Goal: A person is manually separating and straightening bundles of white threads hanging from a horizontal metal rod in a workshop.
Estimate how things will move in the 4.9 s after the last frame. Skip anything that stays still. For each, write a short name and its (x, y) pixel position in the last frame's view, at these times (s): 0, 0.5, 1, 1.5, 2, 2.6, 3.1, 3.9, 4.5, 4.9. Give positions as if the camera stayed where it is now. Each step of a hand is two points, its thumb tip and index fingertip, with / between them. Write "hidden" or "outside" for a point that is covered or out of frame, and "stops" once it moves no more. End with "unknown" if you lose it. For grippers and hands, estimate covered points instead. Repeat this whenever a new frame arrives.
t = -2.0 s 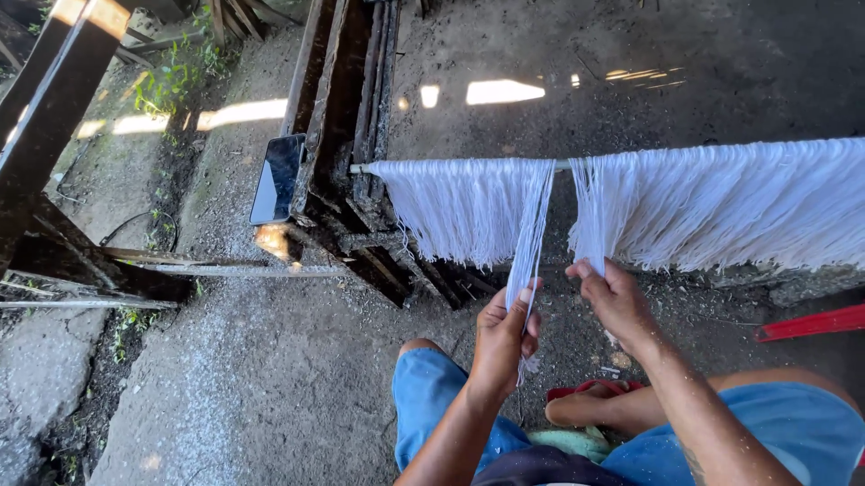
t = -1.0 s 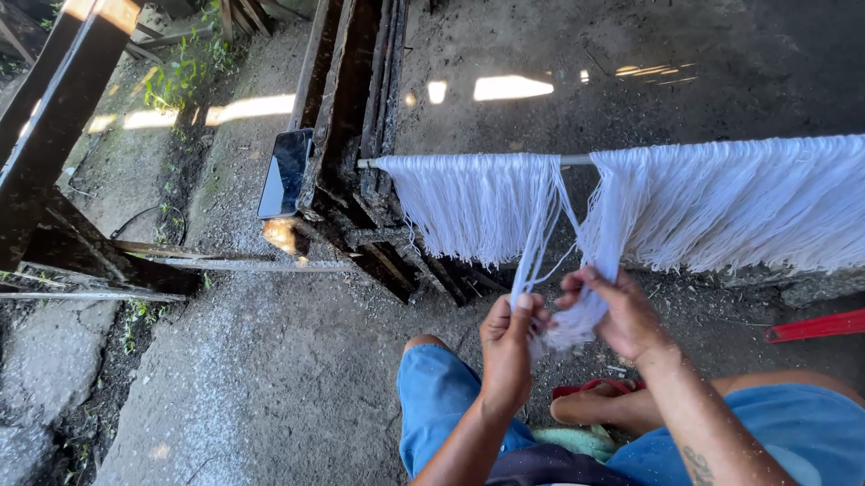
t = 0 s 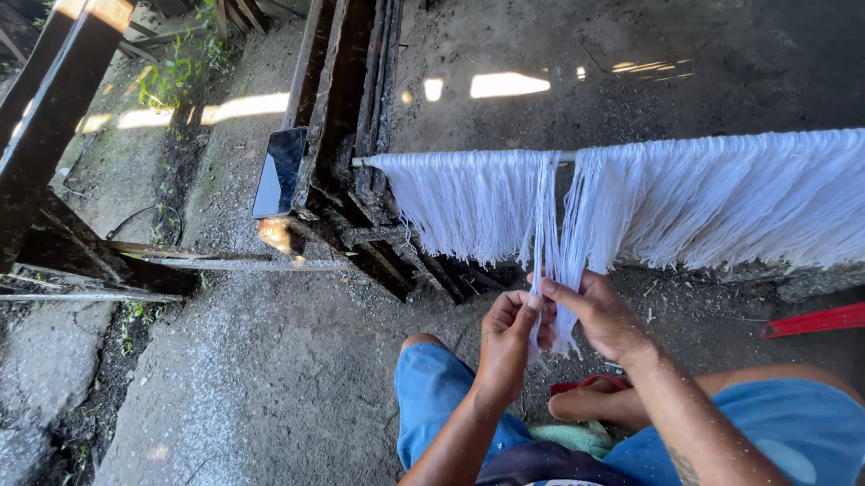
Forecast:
bunch of white threads: (554, 243) (567, 238) (565, 232) (570, 241) (573, 236) (598, 216) (564, 201) (561, 231) (570, 236) (570, 241)
left hand: (534, 296)/(538, 306) (542, 302)/(544, 303) (537, 302)/(535, 312) (536, 302)/(538, 313) (547, 315)/(546, 325) (524, 261)/(523, 262) (522, 172)/(530, 143) (562, 252)/(557, 256) (554, 278)/(556, 287) (574, 272)/(574, 277)
right hand: (545, 283)/(540, 287) (572, 278)/(573, 281) (567, 262)/(572, 264) (548, 288)/(549, 302) (566, 267)/(555, 263) (606, 303)/(618, 299) (554, 173)/(555, 173) (553, 316)/(556, 331) (585, 263)/(579, 273) (576, 290)/(577, 290)

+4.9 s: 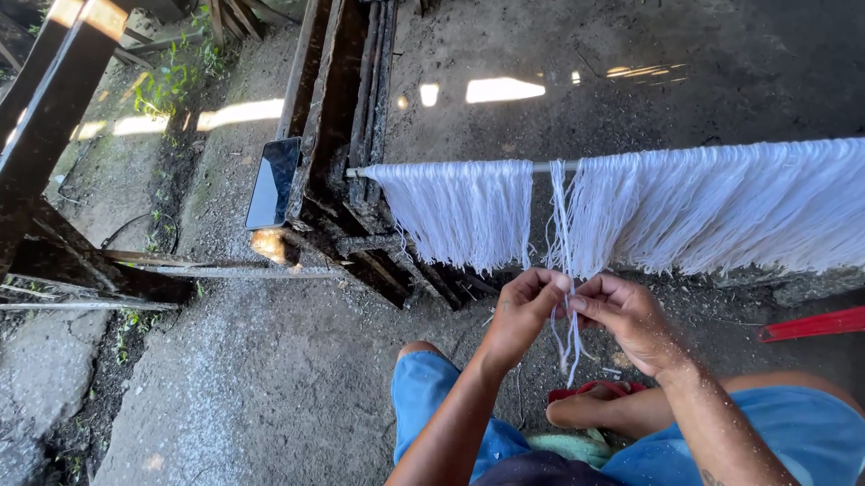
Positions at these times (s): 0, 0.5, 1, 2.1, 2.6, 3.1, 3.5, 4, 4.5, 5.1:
bunch of white threads: (565, 250) (545, 247) (554, 254) (562, 225) (558, 191) (543, 244) (535, 240) (534, 246) (534, 238) (551, 245)
left hand: (569, 282)/(569, 287) (538, 287)/(536, 295) (557, 291)/(555, 296) (573, 386)/(570, 369) (557, 350)/(556, 351) (544, 253)/(545, 254) (516, 258)/(523, 265) (520, 301)/(531, 314) (527, 323)/(537, 334) (506, 280)/(508, 281)
right hand: (572, 300)/(573, 299) (594, 293)/(593, 292) (564, 314)/(563, 313) (601, 282)/(610, 277) (526, 212)/(534, 202) (547, 264)/(549, 268) (570, 250)/(571, 254) (540, 260)/(539, 277) (536, 269)/(526, 275) (545, 268)/(544, 274)

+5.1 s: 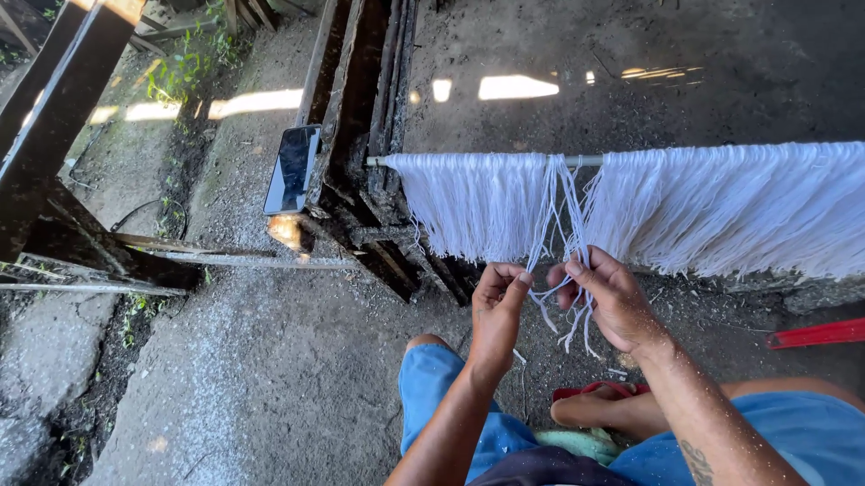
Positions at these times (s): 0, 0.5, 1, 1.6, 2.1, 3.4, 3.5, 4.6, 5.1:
bunch of white threads: (570, 240) (565, 240) (559, 223) (554, 249) (556, 241) (548, 249) (548, 247) (539, 206) (558, 209)
left hand: (525, 274)/(526, 275) (537, 260)/(540, 265) (521, 264)/(523, 272) (558, 275)/(558, 280) (561, 279)/(560, 285) (537, 292)/(540, 301) (547, 311)/(548, 323) (525, 183)/(539, 154) (539, 180)/(530, 153)
right hand: (564, 264)/(563, 269) (556, 257)/(557, 262) (569, 238)/(576, 225) (545, 366)/(541, 356) (568, 275)/(567, 281) (596, 256)/(600, 257) (594, 255)/(600, 254) (551, 214)/(547, 190) (566, 182)/(571, 176)

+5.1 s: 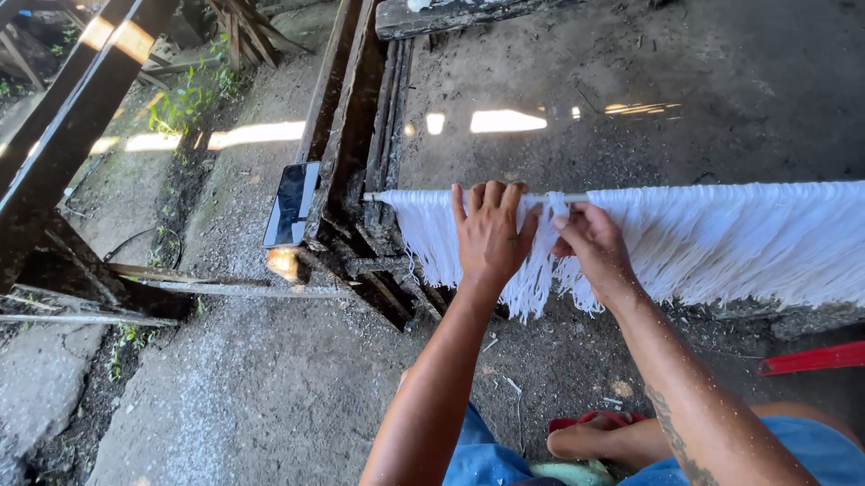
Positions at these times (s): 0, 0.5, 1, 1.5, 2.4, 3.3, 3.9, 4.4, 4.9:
bunch of white threads: (549, 243) (565, 244) (567, 278) (564, 254) (549, 272) (553, 280) (556, 280) (555, 285) (561, 285)
left hand: (530, 216)/(521, 191) (534, 217)/(517, 200) (560, 269)/(555, 241) (576, 227)/(566, 207) (544, 257)/(549, 250) (535, 307)/(538, 309) (555, 293)/(558, 298) (563, 319)/(564, 323) (523, 301)/(528, 306)
right hand: (556, 218)/(560, 212) (560, 225)/(551, 237) (559, 413)/(556, 425) (565, 365)/(562, 380) (577, 258)/(572, 247) (575, 292)/(575, 299) (572, 305)/(573, 310) (568, 289)/(568, 290) (562, 296)/(565, 301)

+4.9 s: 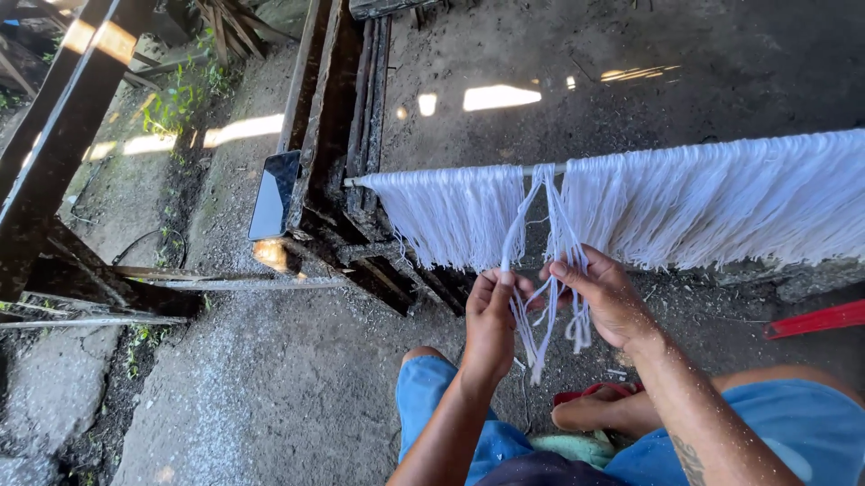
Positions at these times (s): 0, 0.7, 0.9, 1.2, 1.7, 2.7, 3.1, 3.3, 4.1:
left hand: (510, 272)/(515, 276) (528, 294)/(530, 301) (531, 297)/(535, 303) (529, 278)/(528, 278) (512, 277)/(510, 276) (524, 283)/(524, 286) (546, 307)/(543, 316) (527, 320)/(529, 313) (531, 286)/(534, 292)
right hand: (549, 265)/(553, 270) (574, 257)/(568, 258) (552, 261)/(538, 266) (534, 265)/(535, 271) (573, 260)/(583, 258) (557, 262)/(565, 256) (552, 243)/(552, 237) (540, 267)/(525, 275) (549, 273)/(549, 282)

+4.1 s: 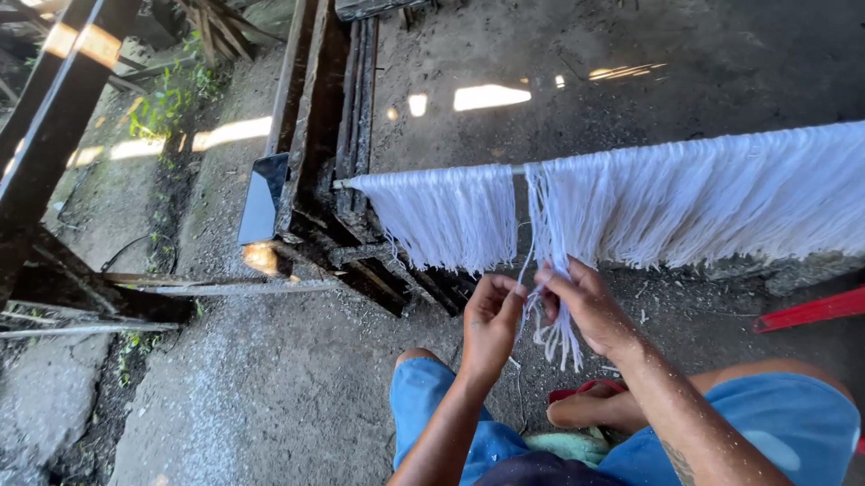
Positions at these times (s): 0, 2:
bunch of white threads: (550, 254) (528, 231)
left hand: (522, 286)/(525, 291) (277, 182)/(248, 204)
right hand: (540, 273)/(540, 282) (581, 388)/(578, 394)

